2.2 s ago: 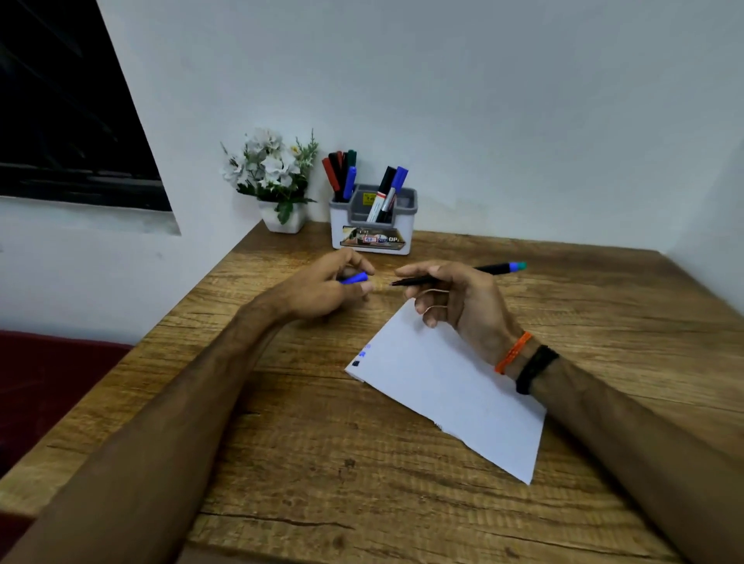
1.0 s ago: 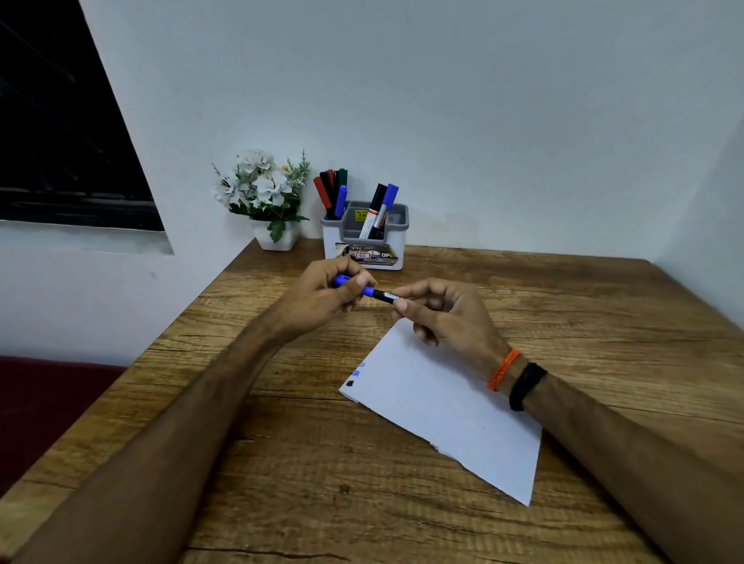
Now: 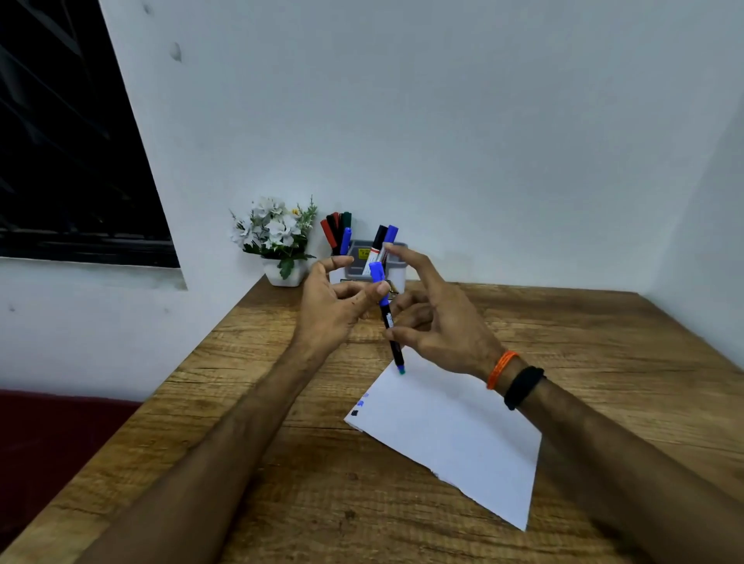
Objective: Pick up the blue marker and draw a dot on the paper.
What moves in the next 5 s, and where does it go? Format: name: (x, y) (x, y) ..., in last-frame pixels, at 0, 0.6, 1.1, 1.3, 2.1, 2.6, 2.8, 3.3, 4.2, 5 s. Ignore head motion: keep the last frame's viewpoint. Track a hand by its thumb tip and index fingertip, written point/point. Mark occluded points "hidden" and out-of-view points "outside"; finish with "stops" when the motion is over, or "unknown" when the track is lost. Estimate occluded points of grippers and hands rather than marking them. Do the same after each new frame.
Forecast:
black marker with blue cap: (388, 319) (402, 267) (411, 211) (396, 240) (401, 246) stops
black marker with blue cap: (345, 243) (345, 243) (345, 243) (345, 243) (345, 243) (369, 233) (393, 297) (389, 323) (406, 325) (428, 331)
left hand: (384, 284)/(354, 259) (373, 313)/(345, 301) (372, 323)/(350, 306) (371, 324)/(349, 308) (347, 318)/(322, 308) (349, 311)/(325, 305) (364, 280)/(366, 290) (368, 296)/(365, 303) (397, 332)/(400, 337) (383, 353)/(385, 342)
right hand: (388, 331)/(386, 246) (397, 273)/(407, 212) (405, 218)/(428, 168) (396, 237)/(400, 208) (336, 248)/(350, 238) (370, 217)/(371, 207) (382, 270)/(383, 256) (389, 337)/(395, 328) (385, 318)/(399, 332) (411, 321)/(390, 334)

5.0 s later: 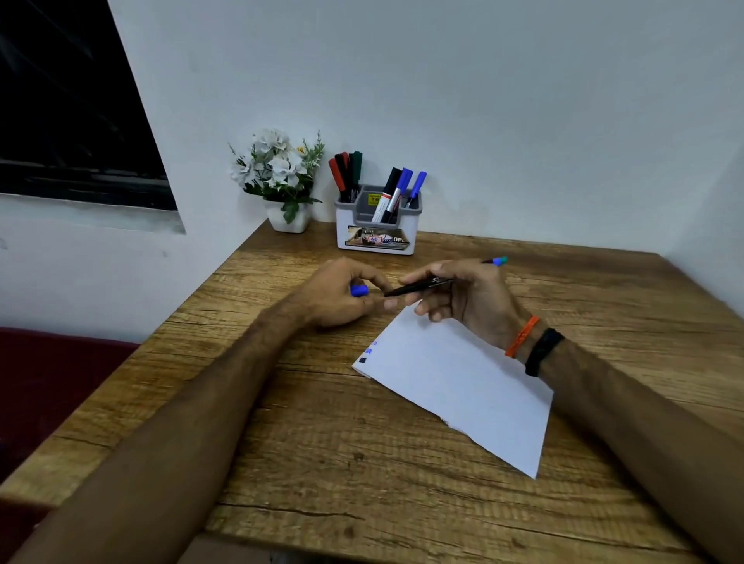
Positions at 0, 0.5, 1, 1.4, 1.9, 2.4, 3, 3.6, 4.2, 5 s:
black marker with blue cap: (444, 279) (449, 295) (433, 298) (432, 299) (431, 300) (430, 300) (431, 300) (460, 273) (459, 270) (414, 274)
left hand: (393, 302)/(396, 291) (390, 317)/(406, 306) (389, 322)/(404, 311) (391, 322)/(403, 312) (389, 324)/(403, 313) (390, 323)/(402, 315) (389, 324)/(402, 317) (395, 303)/(399, 282) (386, 280)/(390, 272) (385, 269)/(389, 267)
right hand: (426, 268)/(402, 282) (399, 314)/(392, 315) (397, 321)/(392, 325) (394, 322)/(391, 325) (392, 324)/(387, 327) (390, 323)/(388, 325) (392, 320)/(388, 323) (414, 287)/(411, 285) (440, 259)/(420, 265) (426, 272)/(419, 271)

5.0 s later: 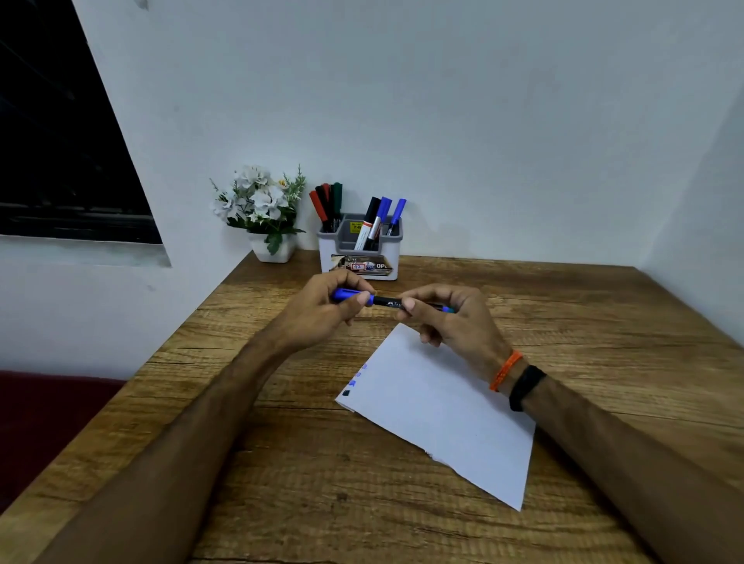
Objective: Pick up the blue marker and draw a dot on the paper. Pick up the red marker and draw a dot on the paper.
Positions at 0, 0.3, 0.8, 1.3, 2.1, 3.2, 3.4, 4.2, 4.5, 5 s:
black marker with blue cap: (395, 302) (397, 307) (384, 292) (384, 293) (404, 185) (393, 215) stops
black marker with red cap: (322, 216) (322, 216) (322, 216) (322, 216) (322, 216) (318, 209) (318, 212) (320, 197) (341, 220) (400, 305)
left hand: (366, 298)/(370, 296) (369, 298)/(372, 301) (368, 278)/(346, 248) (385, 270)/(357, 235) (365, 293)/(335, 282) (325, 289)/(295, 285) (324, 288)/(294, 284) (325, 287)/(295, 282) (328, 276)/(308, 281) (363, 255)/(377, 277)
right hand: (406, 301)/(400, 300) (406, 303)/(404, 308) (392, 305)/(395, 292) (380, 316)/(381, 223) (395, 199)/(415, 130) (313, 212)/(317, 188) (307, 213)/(311, 186) (307, 176)/(320, 166) (325, 198)/(330, 191) (373, 299)/(400, 286)

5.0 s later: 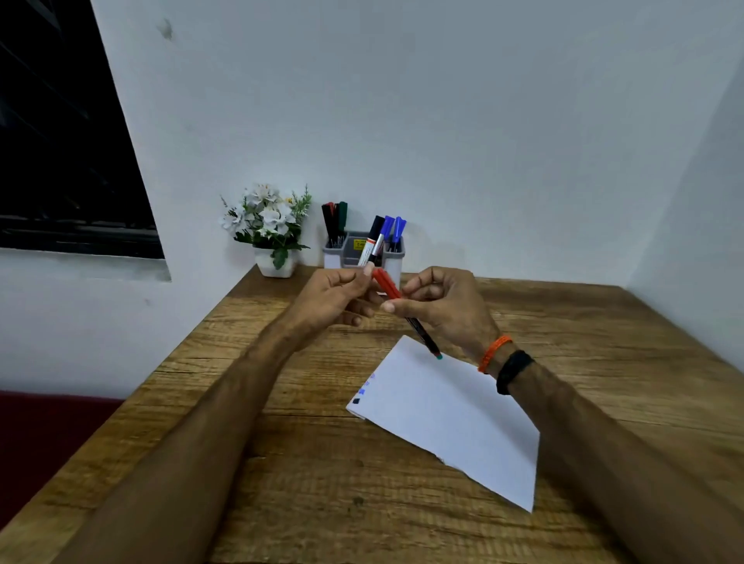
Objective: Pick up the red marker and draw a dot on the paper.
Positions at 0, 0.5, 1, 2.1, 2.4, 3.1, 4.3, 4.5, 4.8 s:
black marker with red cap: (408, 314) (401, 310) (416, 306) (428, 306) (438, 314) (427, 330) (422, 331) (428, 323) (411, 318)
left hand: (372, 266)/(384, 288) (375, 301)/(374, 298) (398, 316)/(396, 324) (412, 337)/(402, 327) (372, 365)/(384, 339) (375, 383)/(391, 349) (374, 385)/(385, 335) stops
right hand: (383, 308)/(407, 296) (400, 321)/(408, 309) (401, 296)/(401, 309) (411, 298)/(409, 299) (416, 309)/(391, 322) (395, 349)/(386, 354) (390, 350)/(384, 356) (389, 336)/(384, 339) (382, 341)/(392, 359)

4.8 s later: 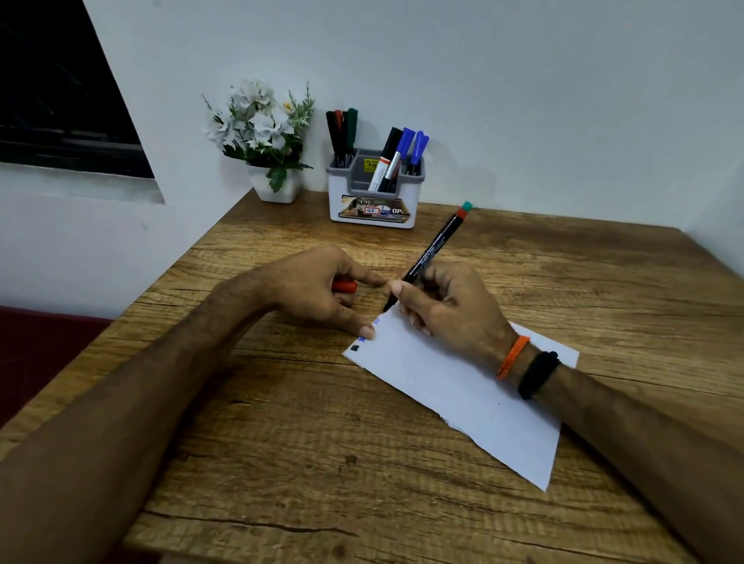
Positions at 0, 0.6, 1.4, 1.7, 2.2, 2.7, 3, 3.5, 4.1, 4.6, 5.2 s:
black marker with red cap: (428, 257) (425, 256) (425, 257) (426, 256) (426, 257) (453, 244) (467, 248) (463, 242) (410, 255) (406, 256) (403, 248)
left hand: (380, 331)/(398, 276) (379, 330)/(397, 275) (379, 331)/(397, 276) (377, 330)/(396, 275) (379, 332)/(397, 276) (379, 323)/(393, 277) (366, 268)/(379, 262) (369, 258)/(377, 249) (377, 251)/(383, 244) (373, 244)/(378, 245) (402, 219)/(374, 176)
right hand: (392, 283)/(402, 304) (389, 285)/(398, 302) (388, 285)/(399, 304) (387, 283)/(400, 301) (388, 283)/(397, 301) (410, 261)/(407, 278) (441, 238)/(404, 253) (437, 236)/(430, 243) (428, 254)/(417, 251) (419, 256)/(422, 263) (397, 270)/(421, 149)

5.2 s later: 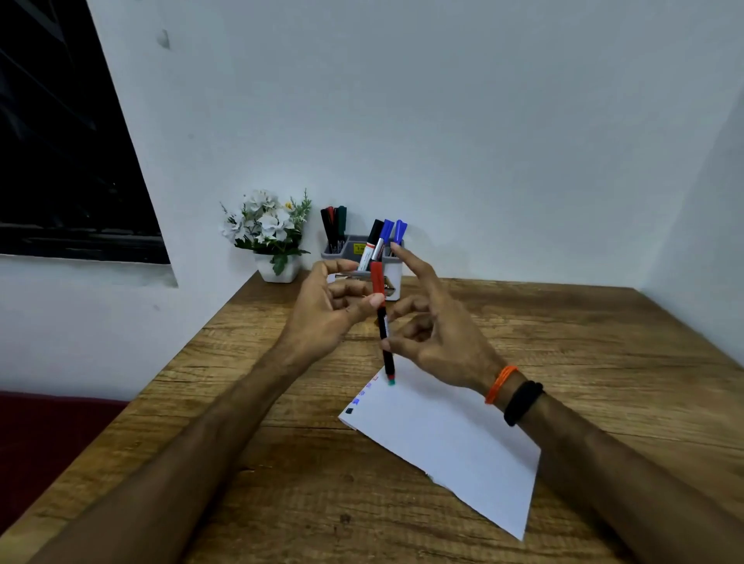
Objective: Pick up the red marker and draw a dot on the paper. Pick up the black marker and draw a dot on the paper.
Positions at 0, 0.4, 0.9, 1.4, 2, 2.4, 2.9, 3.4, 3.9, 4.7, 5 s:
black marker with red cap: (384, 324) (392, 303) (412, 215) (392, 236) stops
black marker with black cap: (329, 230) (329, 230) (329, 230) (329, 230) (329, 230) (330, 225) (350, 208) (416, 335) (408, 312) (417, 318) (417, 326)
left hand: (382, 300)/(359, 265) (383, 297)/(364, 271) (367, 314)/(346, 302) (368, 314)/(345, 302) (333, 310)/(308, 300) (332, 309)/(307, 301) (335, 297)/(314, 289) (386, 294)/(385, 293) (381, 314)/(382, 315) (399, 325)/(399, 333) (401, 333)/(407, 342)
right hand: (381, 342)/(393, 246) (389, 327)/(390, 236) (404, 234)/(427, 160) (397, 249)/(388, 212) (339, 237)/(338, 214) (318, 227)/(335, 217) (344, 183)/(355, 186) (379, 320)/(387, 312) (416, 313)/(415, 311) (399, 318)/(402, 322) (396, 324)/(407, 331)

